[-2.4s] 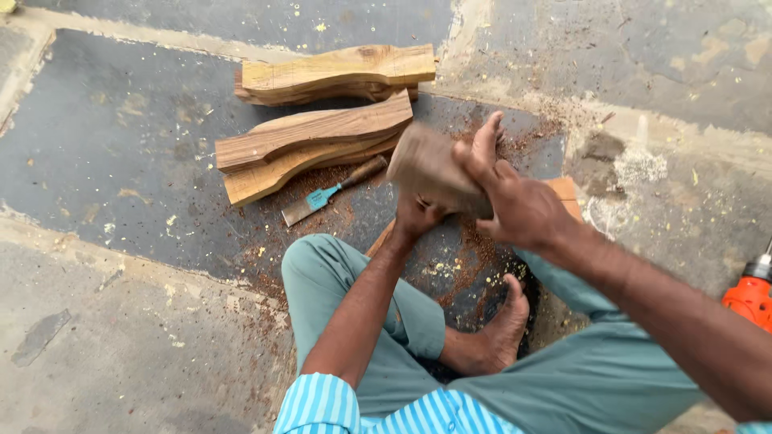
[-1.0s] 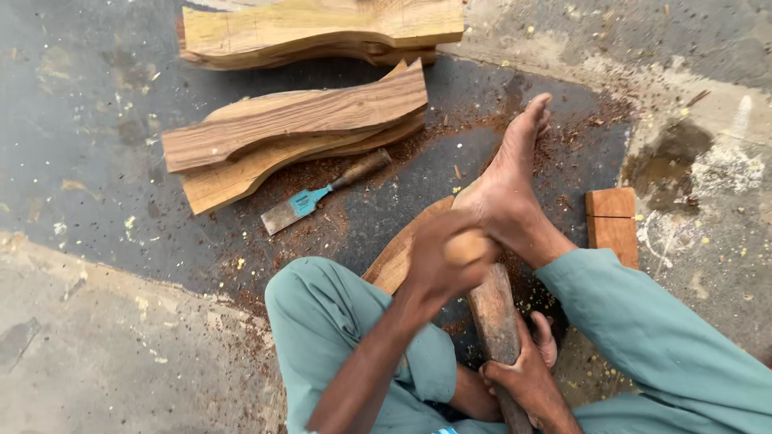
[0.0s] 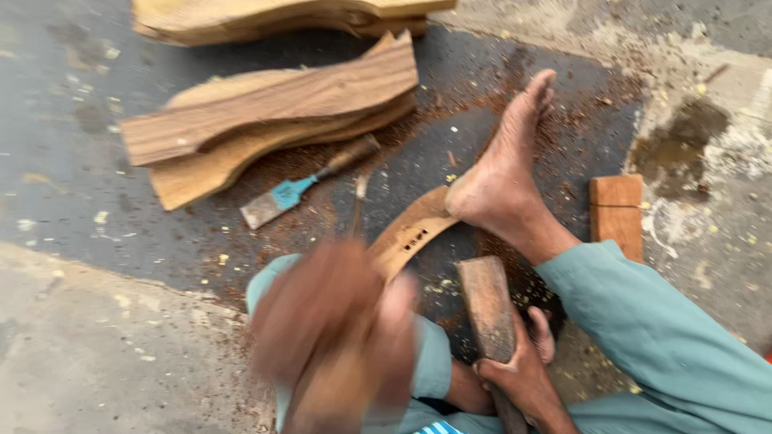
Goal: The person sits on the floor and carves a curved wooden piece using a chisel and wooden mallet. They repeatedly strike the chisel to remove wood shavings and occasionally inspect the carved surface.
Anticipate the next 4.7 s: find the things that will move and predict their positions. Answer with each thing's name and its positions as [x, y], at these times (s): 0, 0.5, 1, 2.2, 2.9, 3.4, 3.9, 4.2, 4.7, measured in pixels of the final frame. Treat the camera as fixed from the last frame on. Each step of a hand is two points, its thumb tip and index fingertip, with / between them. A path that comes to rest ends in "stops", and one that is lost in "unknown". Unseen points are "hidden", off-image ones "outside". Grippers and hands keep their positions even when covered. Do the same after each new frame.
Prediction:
wooden mallet: [496, 338] [497, 349] [498, 350] [490, 354] [488, 352] [510, 361] [627, 335] [604, 394] [503, 308]
narrow chisel with wooden handle: [344, 316] [356, 220] [338, 258] stops
wide chisel with teal blade: [311, 181] [311, 181] [311, 181] [392, 253] [376, 277] [378, 264] [437, 285] [427, 264] [423, 253]
left hand: [453, 225]/[416, 215] [422, 221]/[406, 189] [396, 162]/[388, 157] [410, 238]/[399, 205] [408, 262]/[389, 253] [414, 245]/[397, 237] [462, 275]/[452, 264] [457, 259]/[448, 248] [453, 257]/[449, 236]
right hand: [479, 365]/[501, 303] [480, 367]/[502, 302] [478, 361]/[506, 301] [470, 376]/[500, 306] [471, 376]/[502, 308] [491, 394]/[538, 316] [606, 368]/[580, 351] [519, 402]/[558, 353] [523, 366]/[542, 313]

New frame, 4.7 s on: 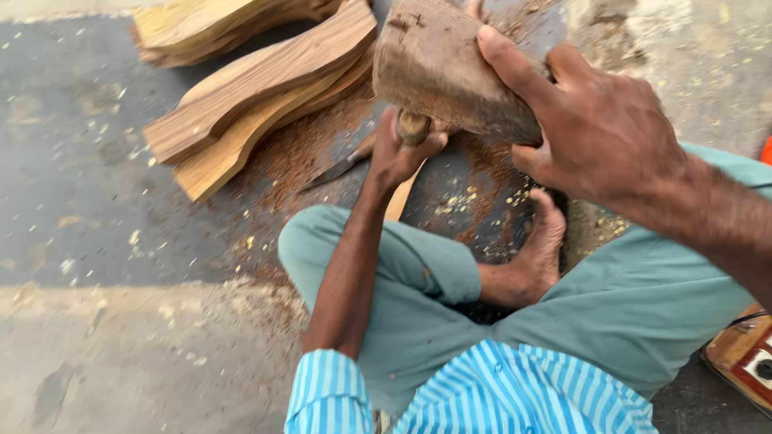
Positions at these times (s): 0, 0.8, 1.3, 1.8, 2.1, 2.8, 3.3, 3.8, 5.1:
wooden mallet: [470, 82] [511, 254] [512, 253] [511, 251] [535, 202] [559, 132] [585, 127] [581, 137] [488, 114]
wide chisel with teal blade: [411, 130] [385, 125] [400, 147] [397, 141] [406, 137] [396, 124] [384, 120] [398, 119] hidden
left hand: [440, 140]/[432, 126] [429, 125]/[412, 118] [439, 153]/[422, 152] [429, 154]/[415, 152] [443, 141]/[428, 139] [431, 137]/[424, 120] [422, 133]/[407, 129] [435, 130]/[421, 125] [461, 152]/[450, 106]
right hand: [511, 154]/[487, 36] [502, 270]/[505, 224] [500, 268]/[512, 218] [500, 270]/[511, 217] [530, 254]/[557, 166] [582, 226]/[566, 206] [575, 218]/[568, 179] [559, 224]/[563, 169] [537, 176]/[536, 89]

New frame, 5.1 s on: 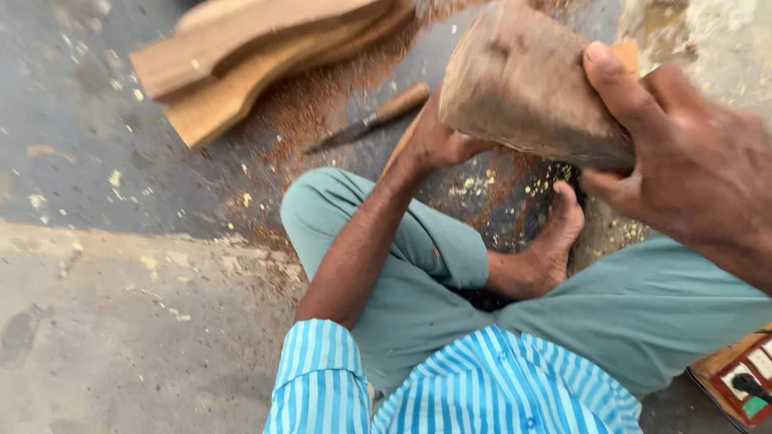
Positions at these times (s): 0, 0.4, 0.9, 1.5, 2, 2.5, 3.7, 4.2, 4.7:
wooden mallet: [549, 96] [616, 83] [609, 73] [671, 152] [675, 146] [708, 82] hidden hidden hidden
narrow chisel with wooden handle: [369, 122] [369, 122] [369, 122] [369, 122] [369, 122] [369, 122] [369, 122] [369, 122] [363, 97]
wide chisel with teal blade: hidden [474, 110] [489, 48] [434, 66] [437, 69] [461, 91] [385, 33] [297, 52] [317, 73]
left hand: [500, 134]/[496, 81] [495, 134]/[503, 93] [522, 82]/[528, 52] [511, 100]/[510, 78] [503, 103]/[491, 98] [510, 130]/[508, 100] [487, 49]/[459, 13] [395, 27]/[375, 38] [395, 99]/[390, 65]
right hand: [588, 173]/[615, 76] [597, 186]/[608, 64] [603, 172]/[668, 34] [612, 222]/[641, 195] [611, 214]/[649, 179] [603, 182]/[649, 105] [461, 45]/outside [439, 7]/outside [462, 36]/outside

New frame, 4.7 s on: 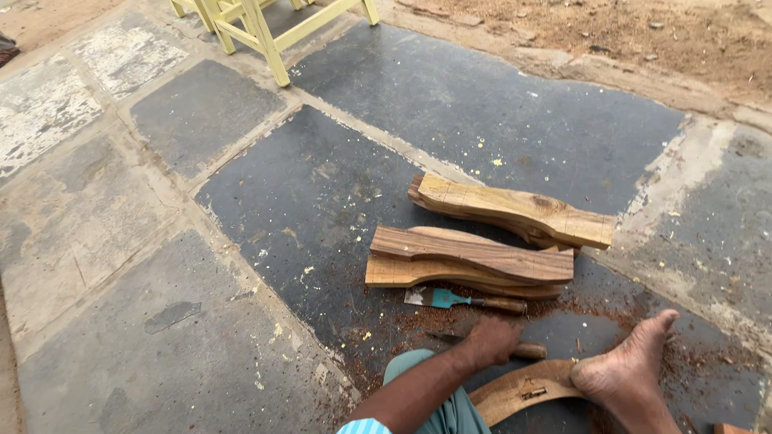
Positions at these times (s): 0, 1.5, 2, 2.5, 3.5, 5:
wooden mallet: hidden outside [616, 433] outside outside outside
narrow chisel with wooden handle: [489, 345] [534, 353] [544, 383] [554, 414] [581, 356] [624, 378]
left hand: [510, 358]/[518, 332] [566, 384]/[561, 371] [577, 422]/[571, 401] outside/[563, 421] [600, 394]/[589, 385] [617, 414]/[616, 397]
right hand: [585, 350]/[622, 323] outside outside/[680, 431] outside outside outside/[755, 396]

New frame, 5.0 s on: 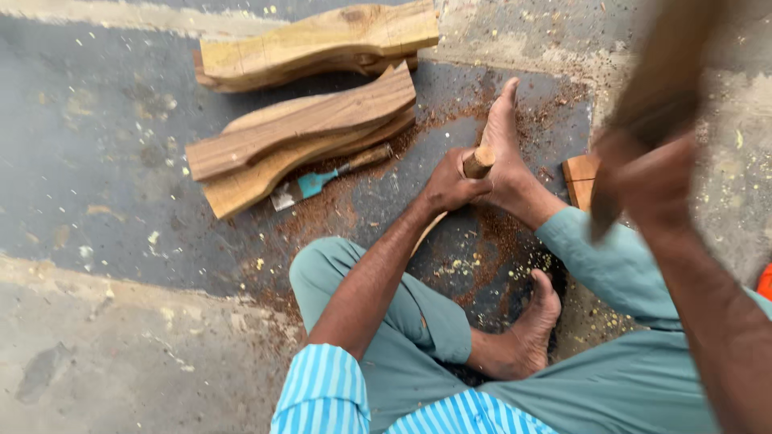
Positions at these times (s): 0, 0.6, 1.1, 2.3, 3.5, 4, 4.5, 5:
wooden mallet: [651, 102] [569, 185] [579, 201] [654, 122] [546, 156] [556, 189] [584, 202] [600, 155]
narrow chisel with wooden handle: [472, 169] [453, 214] [439, 192] [461, 185] [477, 163] [439, 199] [435, 174] [472, 181]
left hand: [487, 189]/[484, 175] [494, 184]/[489, 170] [450, 226]/[446, 211] [489, 188]/[482, 179] [496, 170]/[486, 168] [474, 208]/[465, 196] [460, 183]/[450, 180] [494, 196]/[489, 180]
right hand: [557, 187]/[579, 119] [552, 226]/[585, 148] [553, 230]/[576, 192] [594, 193]/[639, 97] [558, 183]/[589, 110] [540, 230]/[563, 161] [555, 244]/[581, 197] [568, 213]/[596, 140]

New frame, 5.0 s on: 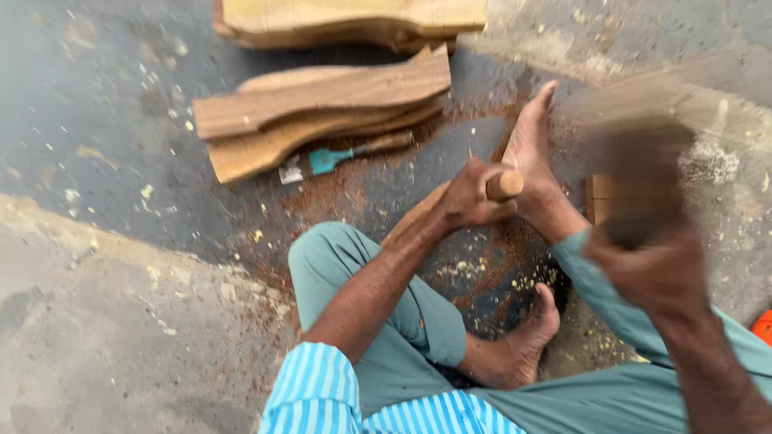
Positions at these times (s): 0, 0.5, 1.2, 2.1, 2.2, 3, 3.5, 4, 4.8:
wooden mallet: [639, 187] [577, 181] [626, 147] [596, 201] [602, 213] [662, 226] [583, 192] [550, 275] [366, 405]
narrow chisel with wooden handle: [495, 189] [492, 169] [505, 161] [508, 169] [486, 180] [454, 223] [454, 202] [414, 263] [372, 247]
left hand: [515, 208]/[513, 191] [508, 191]/[508, 179] [518, 178]/[509, 169] [523, 182]/[514, 187] [508, 214]/[500, 197] [471, 233]/[464, 223] [477, 220]/[476, 202] [462, 262]/[446, 249] [386, 243]/[376, 243]
right hand: [592, 240]/[638, 171] [594, 217]/[638, 153] [605, 179]/[661, 135] [577, 241]/[621, 165] [583, 241]/[622, 183] [586, 299]/[651, 239] [547, 251]/[604, 178] [531, 310]/[584, 258] [542, 82]/[491, 99]

